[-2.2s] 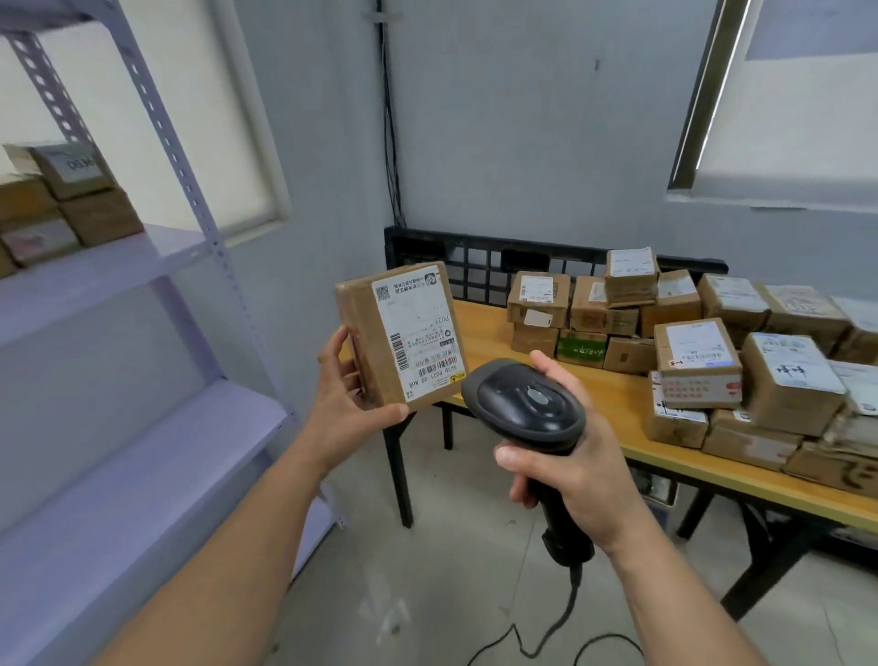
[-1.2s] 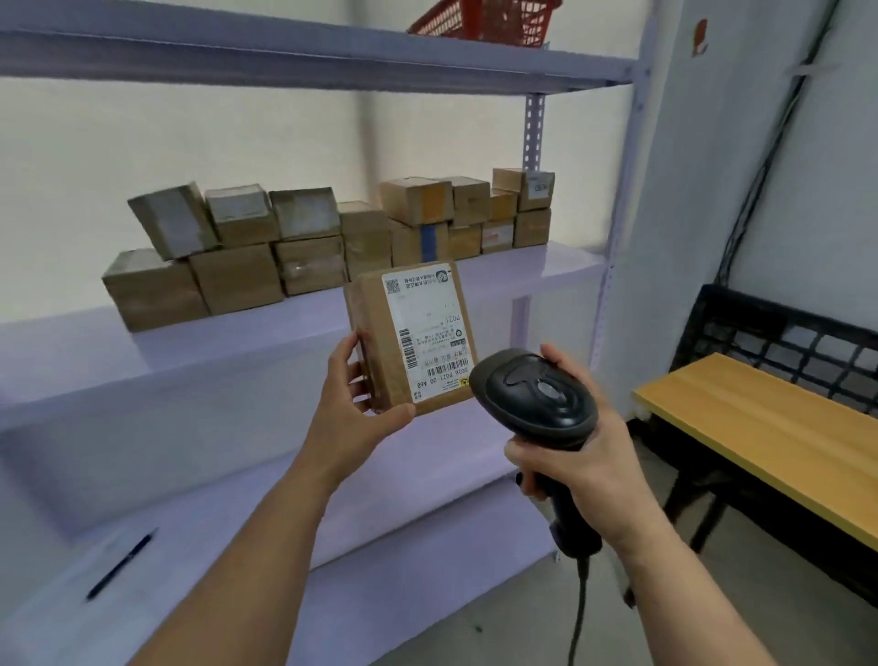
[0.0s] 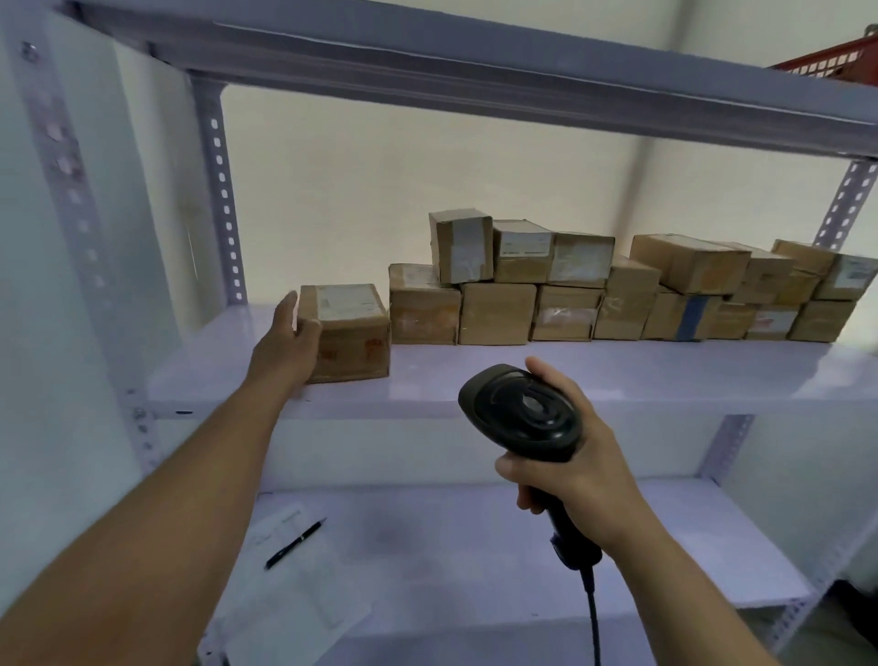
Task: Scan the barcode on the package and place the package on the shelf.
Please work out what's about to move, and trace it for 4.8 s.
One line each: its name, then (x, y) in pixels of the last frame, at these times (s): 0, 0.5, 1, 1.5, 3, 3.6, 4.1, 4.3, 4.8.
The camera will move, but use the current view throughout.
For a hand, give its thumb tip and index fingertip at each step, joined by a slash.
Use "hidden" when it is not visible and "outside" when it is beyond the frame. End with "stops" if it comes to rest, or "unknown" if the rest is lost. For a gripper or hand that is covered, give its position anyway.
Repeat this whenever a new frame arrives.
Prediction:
black handheld barcode scanner: (528, 426) (491, 371) (491, 369) (557, 412) hidden hidden outside outside outside
cardboard box with yellow-cornered label: (344, 331) (352, 315) (352, 305) stops
left hand: (308, 314)/(294, 290) (344, 330)/(314, 286) (337, 323)/(297, 276) (407, 360)/(367, 317) outside outside outside outside outside
right hand: (502, 468)/(520, 362) (472, 407)/(485, 321) (473, 403)/(483, 321) (537, 449)/(552, 360) unknown

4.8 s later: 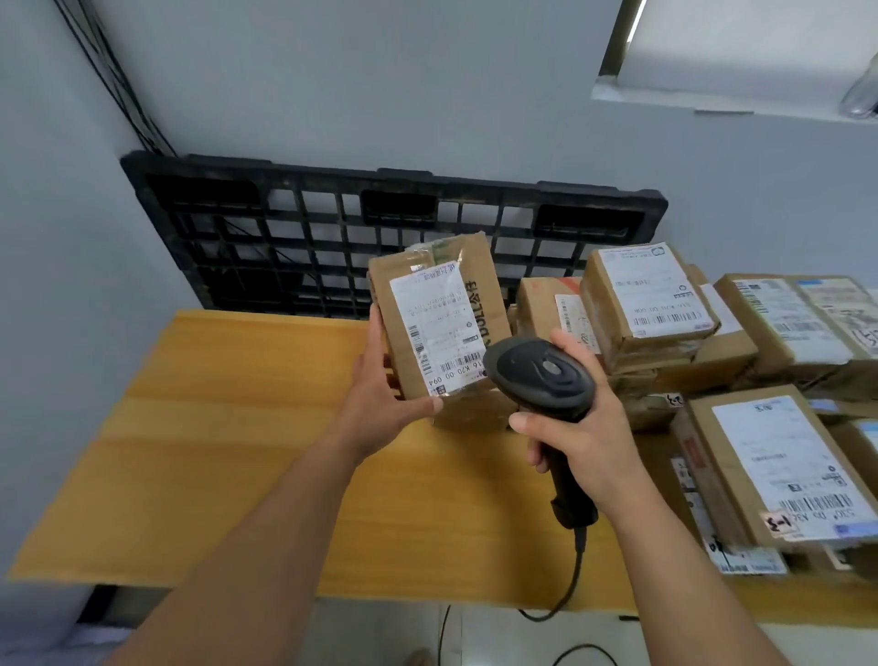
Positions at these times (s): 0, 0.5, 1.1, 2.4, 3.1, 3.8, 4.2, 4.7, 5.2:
black handheld barcode scanner: (543, 389) (628, 552) outside hidden hidden hidden hidden hidden hidden
flat cardboard box with black lettering: (440, 319) (397, 356) (340, 631) hidden hidden hidden hidden hidden hidden
left hand: (443, 404)/(372, 299) (403, 466)/(294, 341) outside unknown
right hand: (508, 426)/(544, 330) outside/(582, 430) outside unknown

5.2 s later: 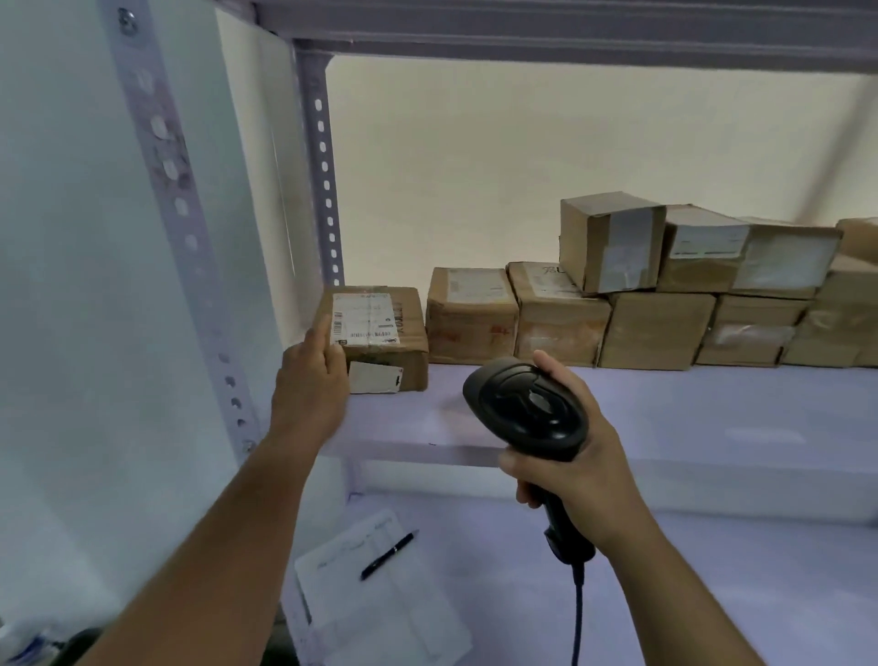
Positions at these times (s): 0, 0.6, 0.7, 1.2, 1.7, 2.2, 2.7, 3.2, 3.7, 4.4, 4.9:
black handheld barcode scanner: (532, 422) (534, 415) (543, 420) (670, 495) outside hidden hidden hidden hidden hidden hidden
flat cardboard box with black lettering: (376, 338) (381, 316) (383, 316) (372, 321) (372, 321) hidden hidden hidden hidden hidden hidden
left hand: (329, 338)/(328, 310) (359, 326)/(350, 302) (360, 327)/(349, 300) (445, 374)/(407, 324) (838, 647)/(771, 545) outside outside unknown
right hand: (501, 467)/(529, 360) (499, 458)/(532, 354) (511, 461)/(541, 359) (626, 536)/(670, 419) outside unknown

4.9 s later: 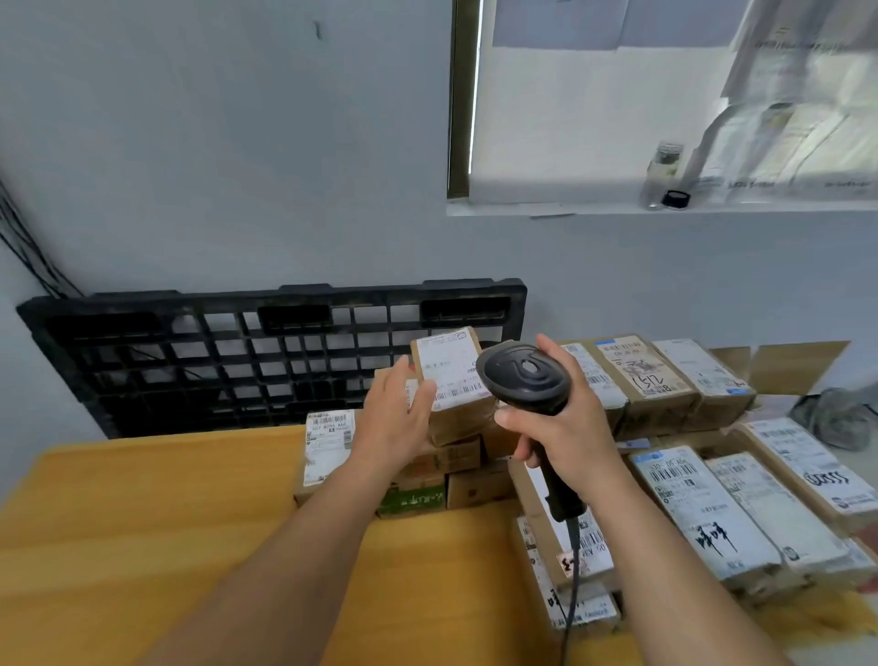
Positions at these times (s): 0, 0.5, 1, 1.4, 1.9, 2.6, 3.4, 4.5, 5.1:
black handheld barcode scanner: (528, 389) (511, 390) (522, 408) (538, 436) (518, 563) outside hidden hidden hidden
small taped cardboard box with white label: (451, 380) (450, 376) (445, 369) (392, 372) (333, 432) outside hidden hidden hidden
left hand: (430, 378)/(414, 355) (442, 391)/(433, 359) (441, 416)/(419, 378) (407, 448)/(332, 350) (352, 525)/(251, 418) outside unknown
right hand: (498, 417)/(530, 333) (484, 418)/(514, 339) (492, 442)/(523, 348) (498, 485)/(530, 351) (477, 665)/(484, 449) outside/(175, 662) unknown

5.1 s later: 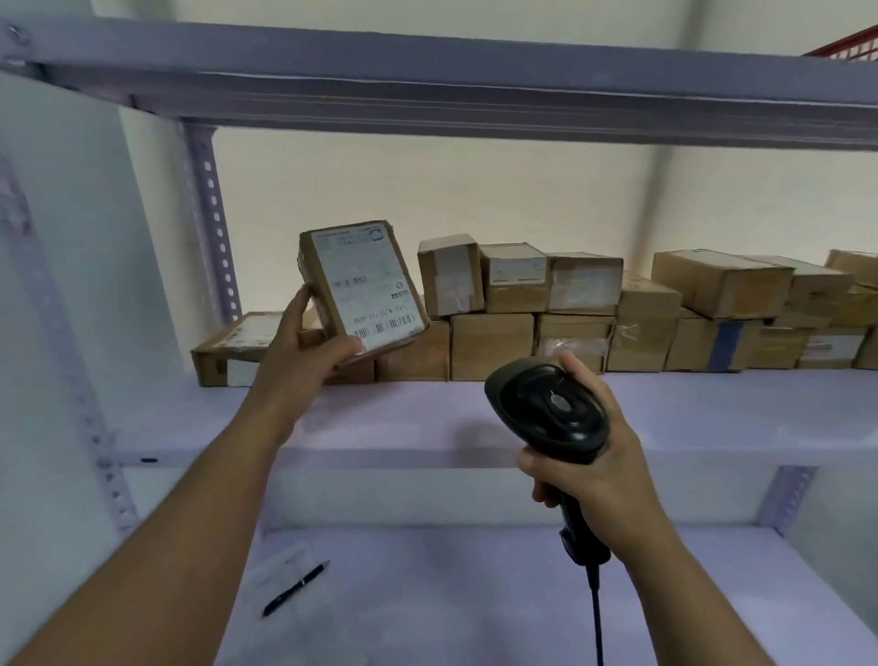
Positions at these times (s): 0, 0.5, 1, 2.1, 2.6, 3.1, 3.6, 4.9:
black handheld barcode scanner: (553, 423) (498, 378) (503, 375) (861, 585) outside hidden hidden hidden
small taped cardboard box with white label: (364, 290) (378, 273) (383, 279) (466, 310) hidden hidden hidden hidden
left hand: (359, 341)/(321, 279) (361, 271)/(345, 255) (386, 291)/(365, 254) (672, 503)/(609, 436) outside outside unknown
right hand: (520, 467)/(552, 357) (470, 416)/(499, 318) (475, 411)/(503, 318) (801, 623)/(865, 497) outside unknown

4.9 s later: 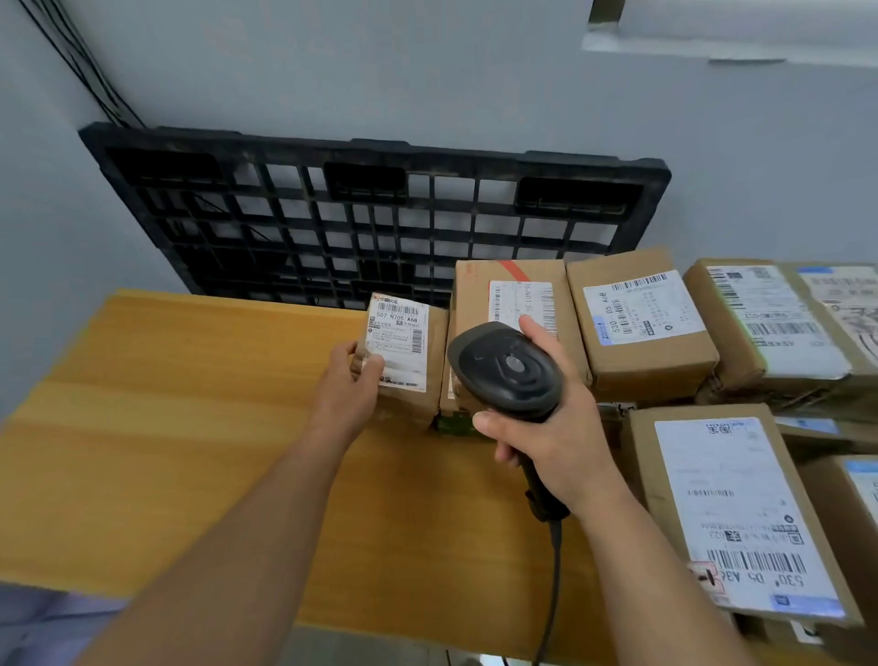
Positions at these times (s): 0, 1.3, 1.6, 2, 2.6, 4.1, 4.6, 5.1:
black handheld barcode scanner: (510, 384) outside hidden hidden hidden hidden hidden hidden
cardboard box with red-logo barcode label: (402, 357) (233, 445) (179, 473) (111, 546) outside hidden hidden hidden
left hand: (375, 354)/(366, 342) (130, 596)/(47, 444) outside outside unknown
right hand: (476, 423)/(515, 319) outside unknown

